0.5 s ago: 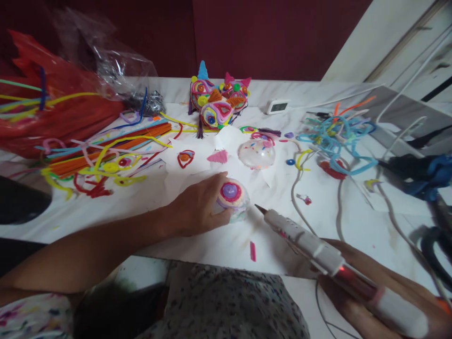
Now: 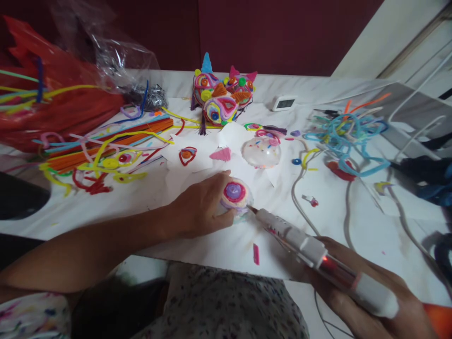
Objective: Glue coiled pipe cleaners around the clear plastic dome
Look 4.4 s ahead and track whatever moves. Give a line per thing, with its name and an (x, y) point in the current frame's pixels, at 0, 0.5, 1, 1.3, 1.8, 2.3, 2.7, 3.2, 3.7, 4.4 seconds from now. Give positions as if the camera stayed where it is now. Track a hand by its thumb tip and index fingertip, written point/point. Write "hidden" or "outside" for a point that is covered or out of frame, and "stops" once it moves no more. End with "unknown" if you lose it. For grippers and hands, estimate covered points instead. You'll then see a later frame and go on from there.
white hot glue gun: hidden (322, 265) (321, 266) (321, 262) (321, 250) (318, 259) (319, 245) (321, 255) (303, 209) (294, 226)

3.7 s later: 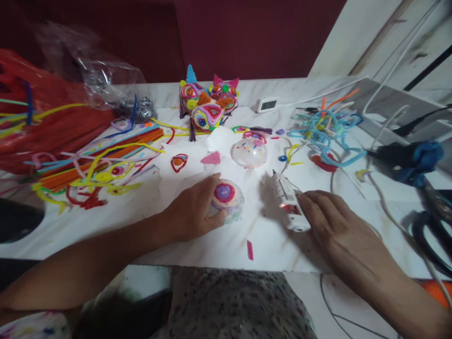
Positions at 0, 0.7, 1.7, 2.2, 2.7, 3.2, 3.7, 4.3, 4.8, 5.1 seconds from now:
white hot glue gun: (290, 203) (280, 220) stops
left hand: (224, 214)/(223, 178) (226, 214)/(225, 185) (226, 213)/(227, 183) (226, 214)/(227, 187) (225, 212)/(229, 187) (227, 212)/(227, 190) (215, 208)/(217, 185) (232, 208)/(230, 166) (240, 209)/(241, 165) (239, 206)/(237, 163)
right hand: (312, 218)/(285, 196) (242, 205)/(239, 212) (244, 195)/(231, 187) (243, 198)/(231, 188) (238, 198)/(227, 186) (233, 202)/(227, 189) (233, 203)/(221, 190) (224, 208)/(217, 192) (226, 205)/(213, 194) (228, 207)/(203, 193)

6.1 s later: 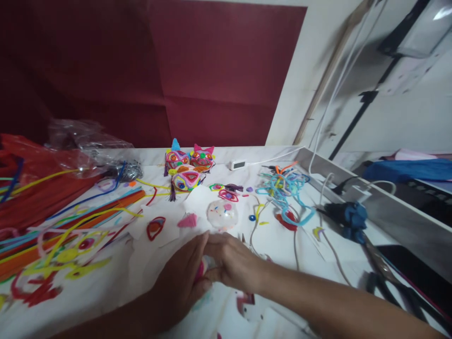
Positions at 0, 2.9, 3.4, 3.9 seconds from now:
right hand: (198, 276)/(186, 268) (192, 283)/(191, 296) unknown

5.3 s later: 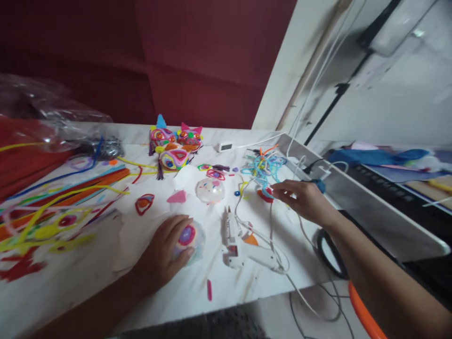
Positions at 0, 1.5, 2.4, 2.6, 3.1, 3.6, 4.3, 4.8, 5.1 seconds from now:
long light blue pipe cleaner: hidden (266, 144) (278, 64) (276, 32) (253, 27) (235, 124) (231, 205) (230, 263) (222, 273)
tangle of mostly light blue pipe cleaners: (262, 169) (260, 176) (268, 183) stops
pale pink pipe cleaner: hidden hidden (244, 116) (251, 105) (240, 150) (267, 142) hidden hidden hidden
left hand: (189, 250)/(191, 221) (196, 170)/(200, 150) (245, 62)/(238, 93) (244, 66)/(245, 83) (238, 77)/(246, 96) (215, 139)/(215, 154) (228, 223)/(222, 231) (159, 288)/(172, 284) (149, 302)/(149, 309)
right hand: (274, 191)/(266, 194) (262, 134)/(269, 145) (264, 159)/(268, 161) (259, 154)/(261, 149) (243, 154)/(245, 153) (266, 141)/(267, 140) (269, 215)/(266, 212) (283, 266)/(269, 267) (277, 271)/(267, 276)

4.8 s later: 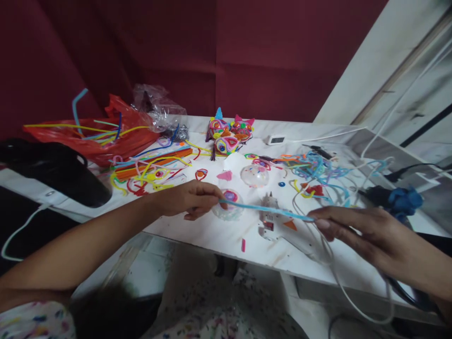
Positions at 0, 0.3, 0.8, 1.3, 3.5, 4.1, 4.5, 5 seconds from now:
long light blue pipe cleaner: (267, 210) (258, 222) (257, 215) (254, 210) (295, 196) (258, 221) (338, 255) (277, 287)
left hand: (220, 202)/(225, 208) (207, 218)/(206, 225) (197, 207)/(208, 211) (192, 204)/(204, 201) (229, 217)/(229, 184) (254, 224)/(256, 233) (247, 247)/(251, 254) (241, 264)/(243, 266)
right hand: (316, 224)/(302, 233) (310, 238)/(299, 243) (310, 230)/(298, 231) (306, 219)/(307, 231) (305, 192)/(295, 197) (267, 225)/(254, 225) (275, 250)/(264, 260) (296, 282)/(270, 276)

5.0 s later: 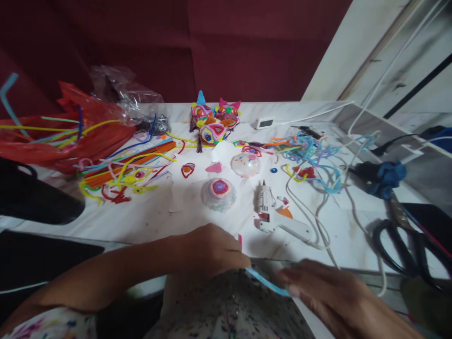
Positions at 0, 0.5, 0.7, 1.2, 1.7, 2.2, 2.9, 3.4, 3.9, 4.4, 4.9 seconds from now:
white hot glue gun: (272, 215) (267, 209) (267, 209) (279, 228) (256, 234) (254, 235) (254, 234) (256, 230) (254, 226) (263, 226) (277, 203)
long light blue pipe cleaner: (279, 290) (283, 261) (274, 256) (260, 247) (250, 240) (241, 235) (240, 234) (245, 236) (246, 235) (255, 237) (282, 232)
left hand: (239, 269)/(241, 271) (224, 252)/(233, 252) (222, 247)/(228, 244) (214, 226)/(218, 226) unknown
right hand: (298, 280)/(270, 278) (283, 226)/(272, 208) (287, 224)/(273, 210) (294, 247)/(275, 225) (272, 253)/(254, 234) (271, 254)/(253, 236) (271, 259)/(251, 236) (273, 254)/(252, 234) (272, 249)/(254, 231) (284, 252)/(262, 221) (296, 213)/(278, 201)

